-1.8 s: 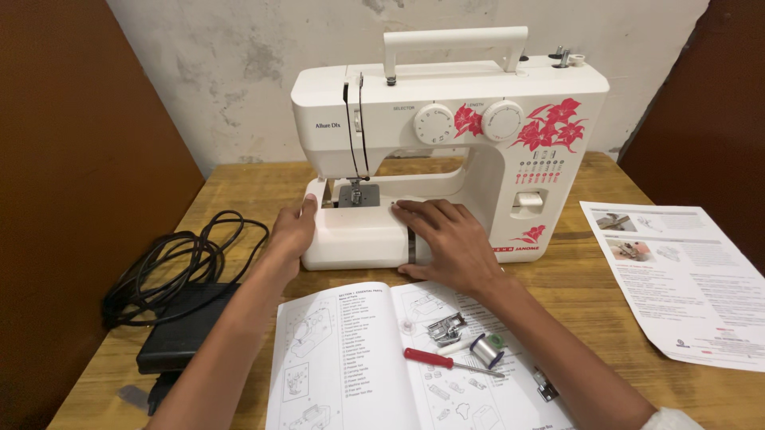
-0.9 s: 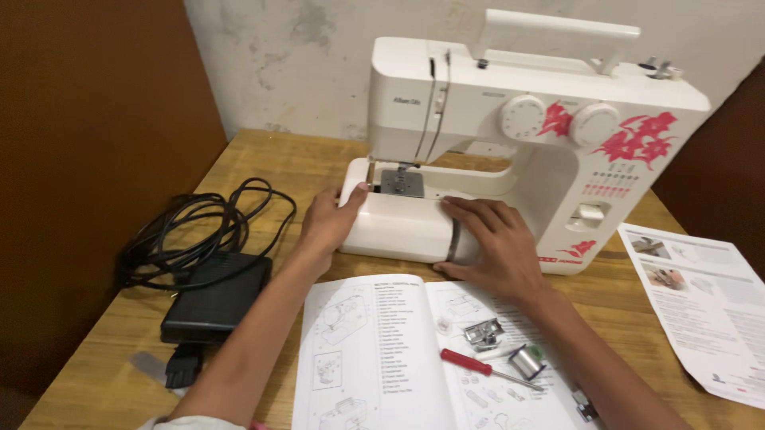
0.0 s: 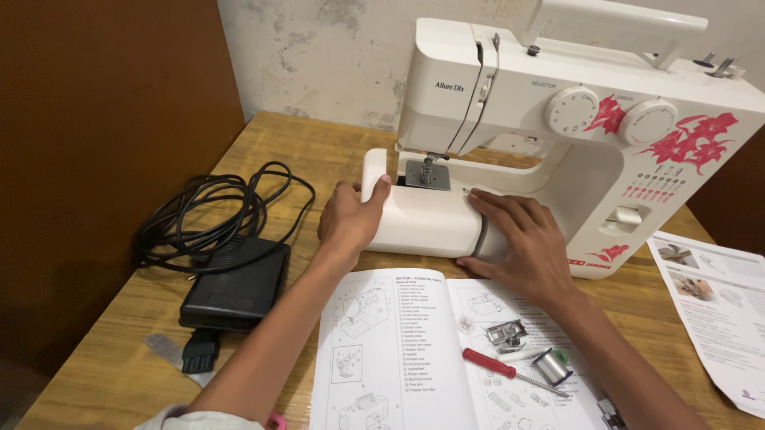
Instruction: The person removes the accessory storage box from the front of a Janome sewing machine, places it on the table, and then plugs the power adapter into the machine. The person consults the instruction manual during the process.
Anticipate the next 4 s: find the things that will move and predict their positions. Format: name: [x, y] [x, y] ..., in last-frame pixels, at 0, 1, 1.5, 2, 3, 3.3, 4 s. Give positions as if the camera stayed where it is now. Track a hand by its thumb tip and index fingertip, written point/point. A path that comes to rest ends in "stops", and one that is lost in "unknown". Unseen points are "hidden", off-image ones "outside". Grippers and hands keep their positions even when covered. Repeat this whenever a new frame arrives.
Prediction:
left hand: [389, 179]/[362, 195] [374, 168]/[349, 181] [389, 181]/[363, 196] [389, 182]/[365, 199] [396, 183]/[371, 192] [398, 185]/[381, 194] [417, 199]/[393, 186]
right hand: [463, 262]/[473, 197] [491, 268]/[502, 201] [490, 267]/[499, 202] [482, 268]/[495, 199] [470, 265]/[484, 198] stops

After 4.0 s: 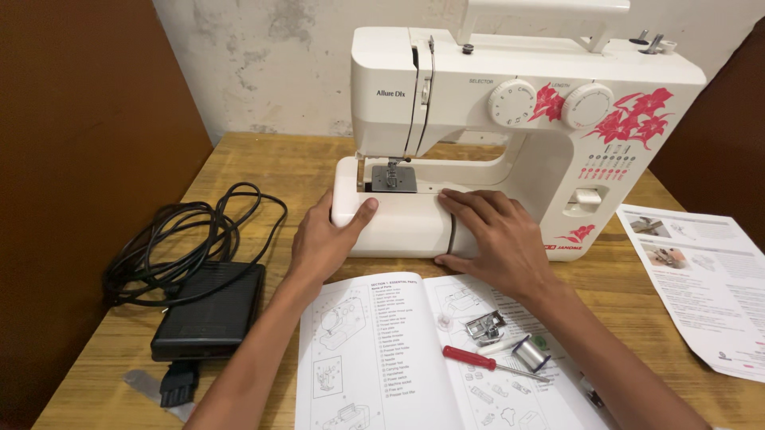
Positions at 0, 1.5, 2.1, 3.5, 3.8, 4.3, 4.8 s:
left hand: [378, 202]/[358, 191] [396, 225]/[357, 202] [398, 234]/[334, 196] [399, 230]/[362, 195] stops

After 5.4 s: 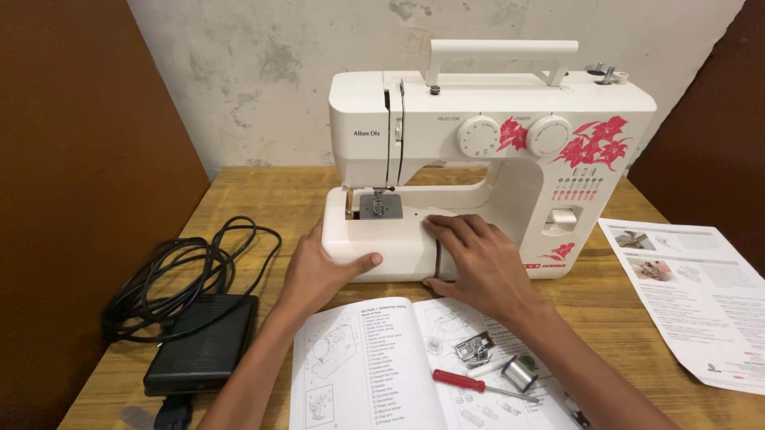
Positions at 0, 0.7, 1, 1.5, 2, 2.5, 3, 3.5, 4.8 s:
left hand: [382, 259]/[355, 223] [383, 262]/[355, 226] [385, 260]/[355, 222] [383, 261]/[342, 216] [383, 260]/[330, 218] [382, 260]/[327, 225] [378, 265]/[337, 227] [379, 268]/[335, 227] [373, 268]/[339, 236]
right hand: [431, 281]/[431, 224] [430, 287]/[431, 224] [431, 285]/[433, 224] [431, 284]/[434, 224] [433, 285]/[435, 225] [428, 287]/[429, 219] [429, 294]/[447, 206] [431, 293]/[447, 204] [512, 216]/[608, 182]

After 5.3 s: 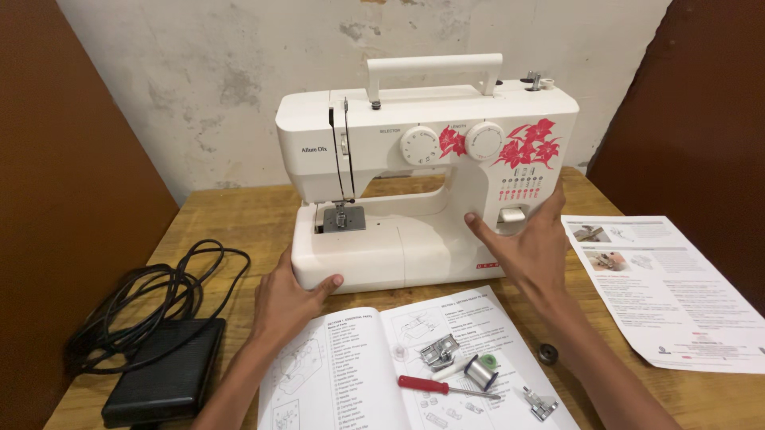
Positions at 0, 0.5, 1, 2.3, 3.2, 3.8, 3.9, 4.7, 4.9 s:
red-handled screwdriver: [445, 388] [445, 388] [445, 388] [445, 388] [445, 388] [445, 388] [445, 388] [432, 405] [444, 397]
bunch of presser feet and thread spool: [469, 365] [469, 365] [469, 365] [469, 365] [469, 365] [472, 368] [475, 367] [537, 360] [555, 355]
left hand: [343, 281]/[307, 250] [345, 284]/[300, 246] [345, 292]/[297, 238] [338, 276]/[301, 226] [342, 275]/[295, 226] [456, 420]/[439, 329] [462, 414]/[453, 334] [521, 379]/[537, 347] [533, 374]/[549, 352]
right hand: [468, 220]/[554, 177] [466, 232]/[551, 176] [509, 238]/[544, 199] [432, 268]/[425, 234] [495, 322]/[495, 304] [542, 423]/[528, 348] [537, 419]/[523, 351] [544, 405]/[542, 347] [555, 402]/[558, 348]

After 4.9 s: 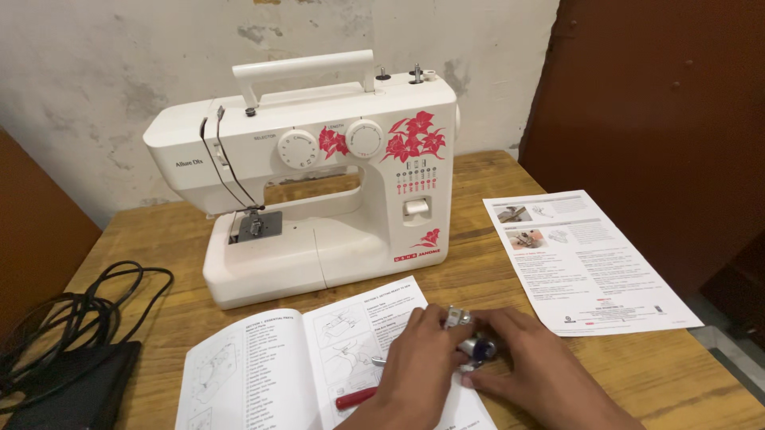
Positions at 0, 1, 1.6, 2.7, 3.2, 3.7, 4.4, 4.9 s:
instruction manual booklet: [317, 373] [317, 373] [317, 373] [317, 373] [317, 373] [341, 405] [328, 408] [325, 407]
red-handled screwdriver: [369, 394] [402, 384] [405, 377] [484, 339] [489, 345] stops
bunch of presser feet and thread spool: [467, 339] [512, 329] stops
left hand: [454, 359]/[469, 336] [395, 397]/[389, 335] [395, 386]/[414, 361] [394, 379]/[416, 350] [272, 327]/[268, 319] [274, 336]/[268, 322] stops
right hand: [473, 384]/[481, 330] [502, 364]/[508, 312] [423, 401]/[410, 355] [489, 356]/[506, 333] outside/[505, 408] outside/[506, 419] outside/[469, 409] [430, 426]/[441, 424]

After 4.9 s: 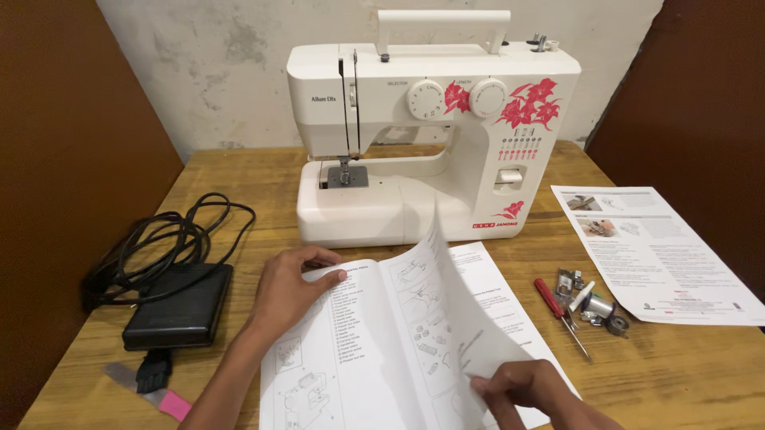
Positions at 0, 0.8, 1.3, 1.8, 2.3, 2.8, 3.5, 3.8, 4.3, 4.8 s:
left hand: [344, 277]/[336, 262] [306, 242]/[312, 258] [303, 253]/[299, 252] [290, 268]/[283, 259] [269, 253]/[270, 246] [269, 249]/[274, 228] [340, 343]/[306, 298] [328, 341]/[302, 304] [327, 343]/[300, 305] [331, 338]/[300, 300]
right hand: [491, 379]/[503, 378] [364, 422]/[383, 428] [354, 426]/[364, 395] [357, 347]/[351, 299] [354, 352]/[348, 307] [354, 348]/[351, 308] [355, 347]/[351, 308] [356, 346]/[352, 308] [354, 347]/[352, 308] [354, 320]/[344, 284]

